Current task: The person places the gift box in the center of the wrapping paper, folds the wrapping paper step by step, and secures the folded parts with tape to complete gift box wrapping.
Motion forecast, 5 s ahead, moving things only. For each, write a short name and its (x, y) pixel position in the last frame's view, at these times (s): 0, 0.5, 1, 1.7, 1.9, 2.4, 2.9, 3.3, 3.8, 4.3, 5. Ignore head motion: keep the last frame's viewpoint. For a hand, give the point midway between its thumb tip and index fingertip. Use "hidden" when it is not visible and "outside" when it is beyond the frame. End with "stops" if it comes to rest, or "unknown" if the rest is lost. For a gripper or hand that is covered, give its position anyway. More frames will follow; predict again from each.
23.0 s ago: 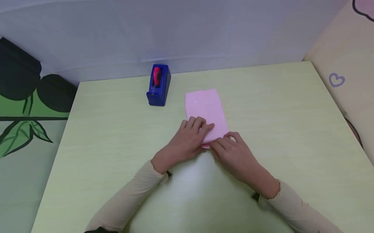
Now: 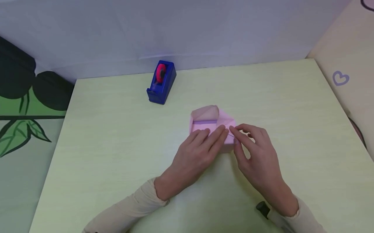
left hand: (214, 137) (212, 137) (212, 136) (212, 136) (211, 138) (199, 135) (188, 127) (196, 130) (200, 131) (207, 138) (208, 134)
right hand: (228, 136) (229, 139) (222, 116) (216, 121) stops

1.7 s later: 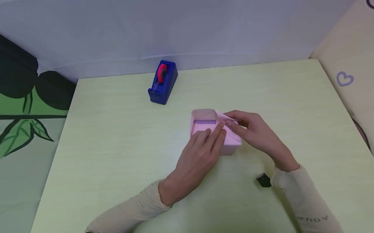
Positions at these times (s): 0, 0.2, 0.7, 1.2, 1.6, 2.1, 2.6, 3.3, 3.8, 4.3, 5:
left hand: (213, 137) (212, 139) (200, 136) (188, 128) (197, 131) (201, 132) (207, 139) (209, 135) (211, 137) stops
right hand: (217, 122) (217, 122) (217, 122) (217, 122) (217, 122) (217, 123) (217, 122) (217, 124) (217, 125) (211, 116) (214, 107)

